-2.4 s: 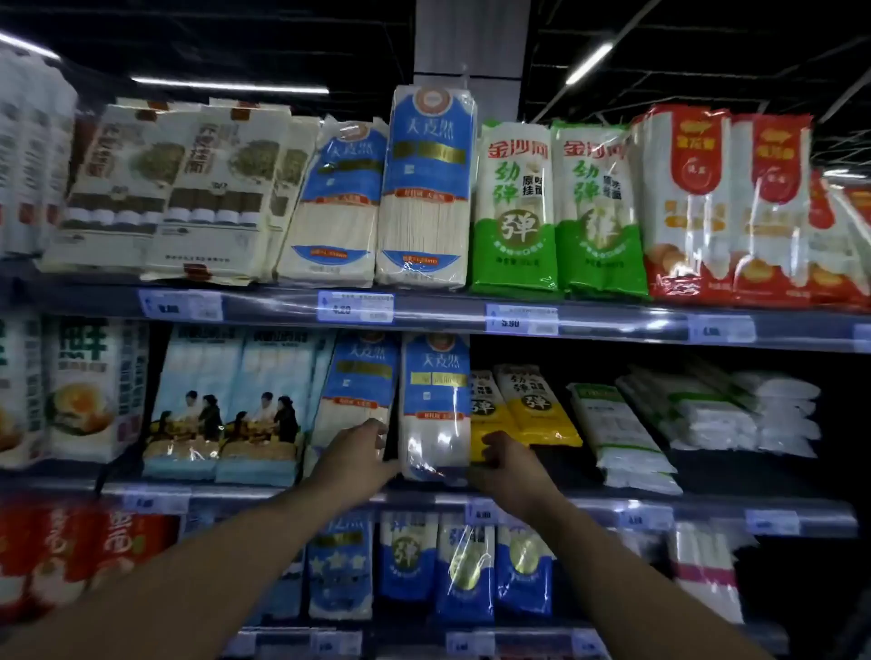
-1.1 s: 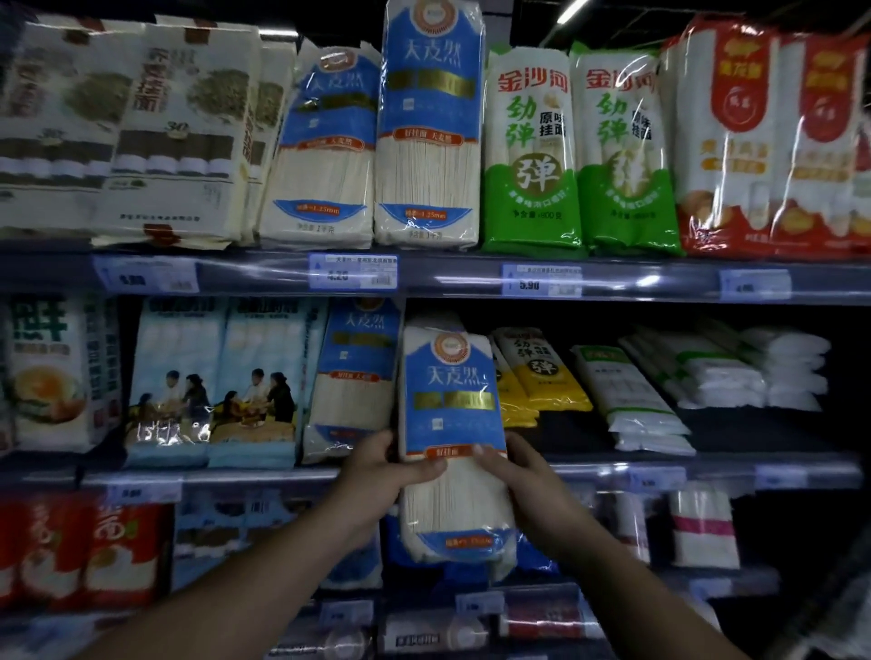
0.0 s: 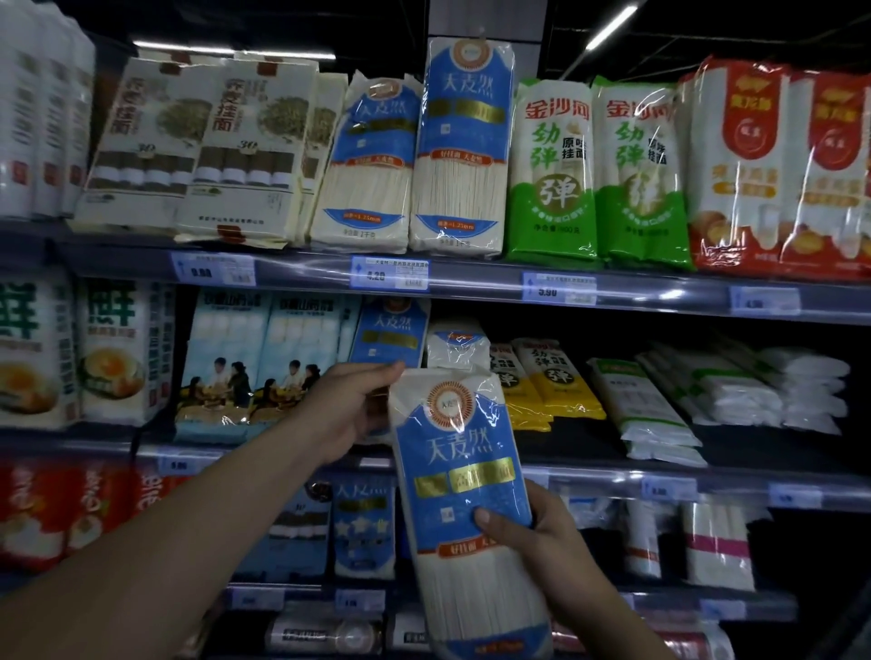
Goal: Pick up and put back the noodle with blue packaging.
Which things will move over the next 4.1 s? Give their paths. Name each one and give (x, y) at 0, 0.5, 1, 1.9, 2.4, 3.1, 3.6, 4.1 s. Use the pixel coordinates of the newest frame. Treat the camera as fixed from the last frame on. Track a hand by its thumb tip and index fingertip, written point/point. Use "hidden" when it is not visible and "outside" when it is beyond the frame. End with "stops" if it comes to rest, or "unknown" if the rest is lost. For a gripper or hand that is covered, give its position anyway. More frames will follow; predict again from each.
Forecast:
blue-label noodle pack: (467, 514) (485, 476) (489, 437) (483, 380) stops
blue-label noodle pack: (386, 347) (386, 347) (386, 347) (386, 347) (386, 347) (365, 369) (368, 384) (386, 457)
left hand: (404, 367)/(413, 376) (490, 453)/(478, 450) (487, 406)/(481, 412) (485, 414)/(459, 376) (379, 390)/(382, 370) (329, 393)/(338, 371) (382, 404)/(385, 388) (388, 489)/(383, 459)
right hand: (477, 512)/(475, 495) (497, 464)/(485, 459) (504, 445)/(493, 436) (486, 399)/(488, 380) (438, 375)/(440, 365) (372, 382)/(400, 375) (391, 394)/(402, 389) (421, 421)/(413, 421)

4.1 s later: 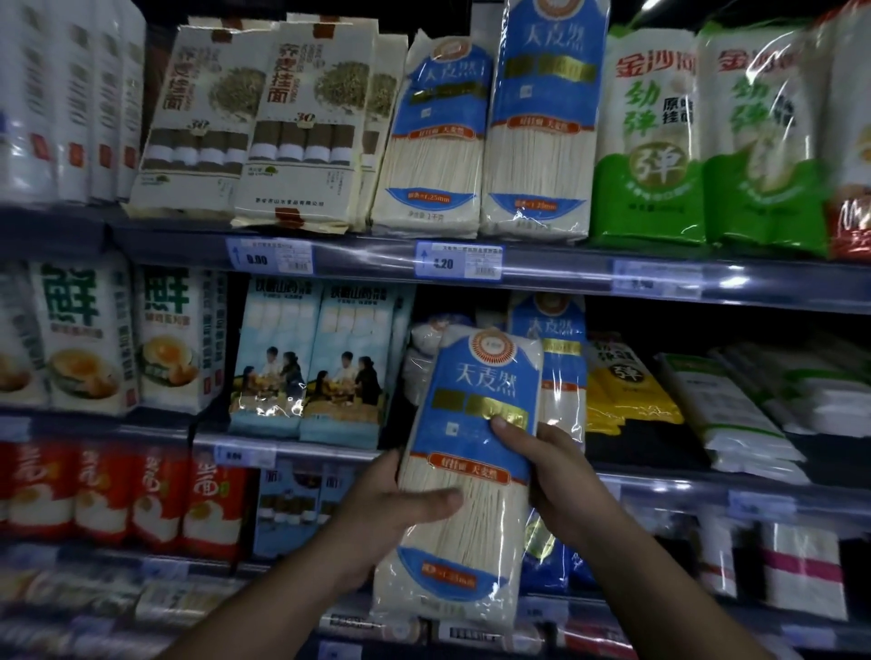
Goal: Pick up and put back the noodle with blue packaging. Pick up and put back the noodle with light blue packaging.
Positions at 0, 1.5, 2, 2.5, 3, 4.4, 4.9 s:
blue-label noodle pack: (463, 472) (466, 483) (439, 398) (451, 355) (449, 369) (437, 359) (437, 359)
light blue noodle pack: (350, 363) (350, 363) (350, 363) (350, 363) (350, 363) (347, 363) (346, 396)
left hand: (460, 504)/(450, 466) (356, 303)/(374, 309) (432, 400)/(433, 394) (436, 385)/(413, 329) (435, 409)/(419, 345) (309, 386)/(306, 364) (325, 419)/(327, 400)
right hand: (495, 429)/(480, 426) (478, 458)/(470, 448) (446, 413)/(452, 402) (452, 372)/(466, 354) (476, 393)/(479, 361) (346, 373)/(361, 370) (360, 395)/(360, 386)

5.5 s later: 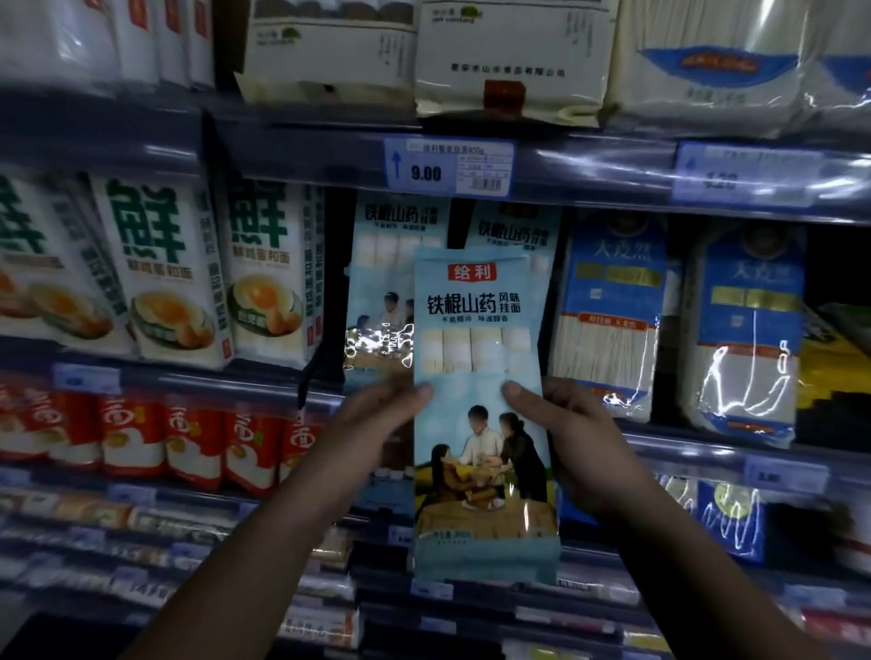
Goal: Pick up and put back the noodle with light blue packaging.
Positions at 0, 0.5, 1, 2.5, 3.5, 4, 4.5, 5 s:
light blue noodle pack: (480, 415) (481, 450) (495, 422) (504, 309) stops
light blue noodle pack: (388, 293) (388, 293) (388, 293) (388, 293) (388, 296) (363, 303) (370, 366) (369, 457)
left hand: (441, 390)/(443, 388) (385, 295)/(399, 306) (397, 280)/(418, 288) (482, 347)/(463, 285) (374, 335)/(369, 317) (340, 340)/(347, 316) (356, 404)/(359, 375) (334, 410)/(330, 404)
right hand: (509, 388)/(487, 392) (515, 426)/(491, 419) (534, 408)/(512, 401) (531, 332)/(549, 291) (426, 350)/(437, 305) (382, 298)/(404, 291) (411, 334)/(401, 334) (413, 392)/(392, 389)

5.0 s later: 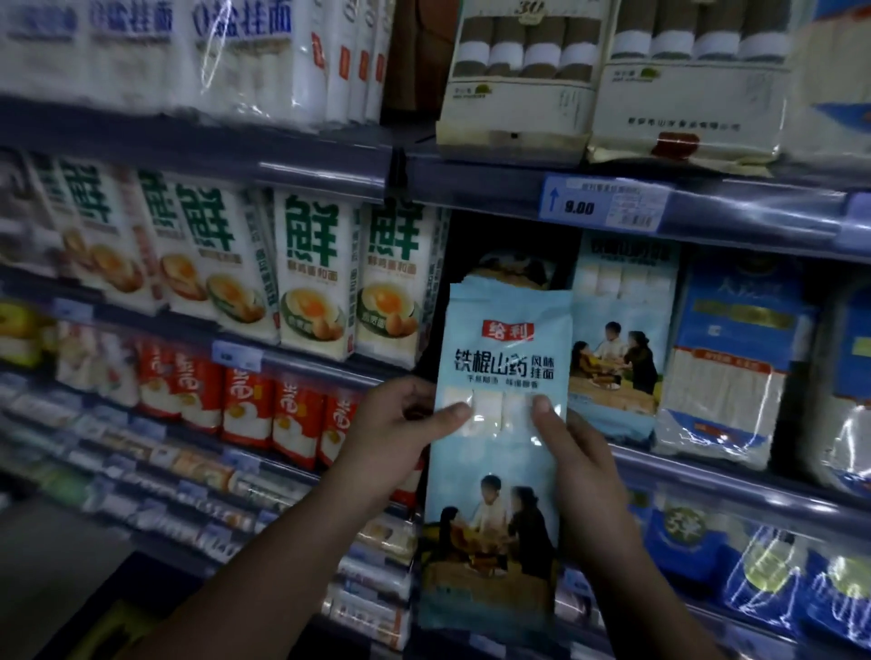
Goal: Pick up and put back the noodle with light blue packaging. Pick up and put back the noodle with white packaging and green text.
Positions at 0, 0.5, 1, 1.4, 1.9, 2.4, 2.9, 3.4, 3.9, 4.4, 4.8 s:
light blue noodle pack: (495, 456) (453, 506) (416, 460) (446, 436) (485, 324) (496, 310) stops
white noodle pack with green text: (316, 275) (316, 275) (316, 275) (316, 275) (316, 275) (316, 275) (316, 275) (316, 275) (321, 273) (321, 310) (335, 395)
left hand: (464, 409)/(458, 404) (418, 355)/(420, 354) (392, 315)/(408, 325) (455, 419)/(463, 398) (473, 346)/(466, 321) (475, 336)/(459, 279) (452, 357)/(454, 319) (299, 324)/(272, 281) (293, 313)/(284, 277) (302, 326)/(310, 309) (309, 379)/(328, 373)
right hand: (537, 404)/(514, 398) (497, 439)/(469, 436) (482, 416)/(451, 412) (513, 385)/(491, 380) (505, 341)/(509, 332) (524, 331)/(559, 284) (483, 318)/(492, 289) (347, 291)/(372, 274) (328, 286)/(352, 281) (329, 318)/(337, 309) (380, 359)/(371, 370)

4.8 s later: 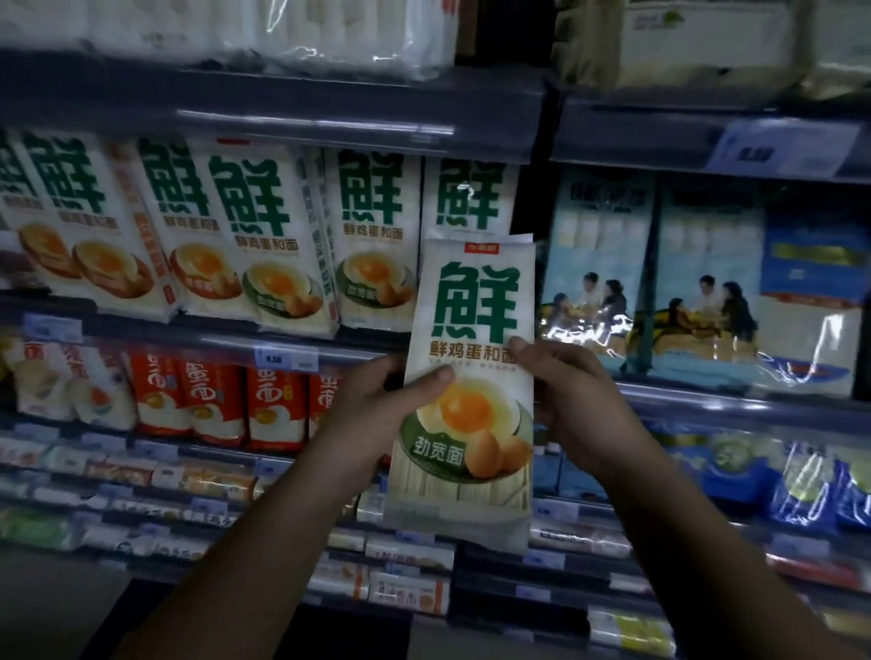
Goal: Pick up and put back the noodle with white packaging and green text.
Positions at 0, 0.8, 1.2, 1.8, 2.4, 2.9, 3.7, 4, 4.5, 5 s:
white noodle pack with green text: (467, 388) (475, 548) (368, 457) (345, 400) (391, 271) (386, 251) (401, 248) stops
white noodle pack with green text: (267, 238) (267, 238) (267, 238) (267, 238) (267, 238) (267, 238) (267, 238) (267, 238) (271, 238) (242, 256)
left hand: (443, 374)/(451, 364) (410, 363)/(416, 365) (340, 313)/(333, 334) (330, 362)/(351, 348) (371, 280)/(360, 247) (366, 261)/(351, 221) (301, 275)/(288, 247) (247, 262)/(227, 248) (229, 241)/(220, 244) (194, 245)/(188, 247)
right hand: (514, 341)/(491, 355) (509, 460)/(483, 476) (414, 358)/(384, 365) (403, 289)/(388, 304) (423, 282)/(419, 274) (414, 260)/(423, 239) (384, 252)/(391, 261) (287, 271)/(310, 234) (295, 253)/(307, 230) (265, 269)/(277, 254)

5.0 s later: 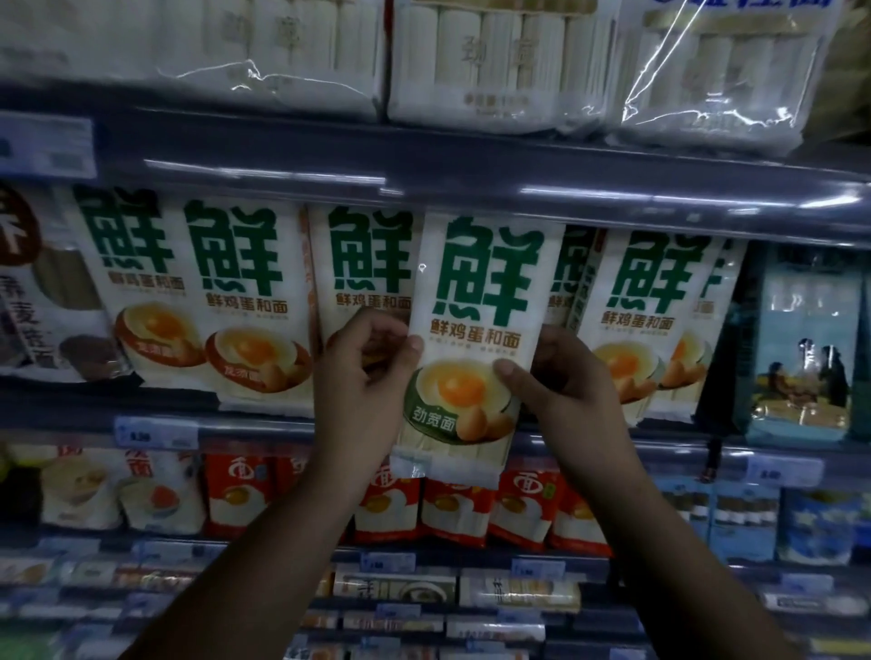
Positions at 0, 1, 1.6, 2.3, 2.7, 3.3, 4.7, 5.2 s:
white noodle pack with green text: (474, 347) (582, 599) (622, 583) (532, 467) (499, 423) (481, 334) (496, 323) (496, 323)
left hand: (417, 338)/(412, 340) (495, 404)/(501, 411) (593, 575)/(580, 543) (492, 645)/(508, 552) (451, 610)/(465, 512) (439, 354)/(430, 331) (446, 360)/(419, 349) (248, 381)/(235, 372)
right hand: (503, 361)/(508, 342) (603, 532)/(567, 512) (649, 485)/(608, 481) (581, 434)/(535, 416) (545, 425)/(510, 392) (511, 321)/(521, 291) (551, 330)/(578, 320) (343, 404)/(358, 387)

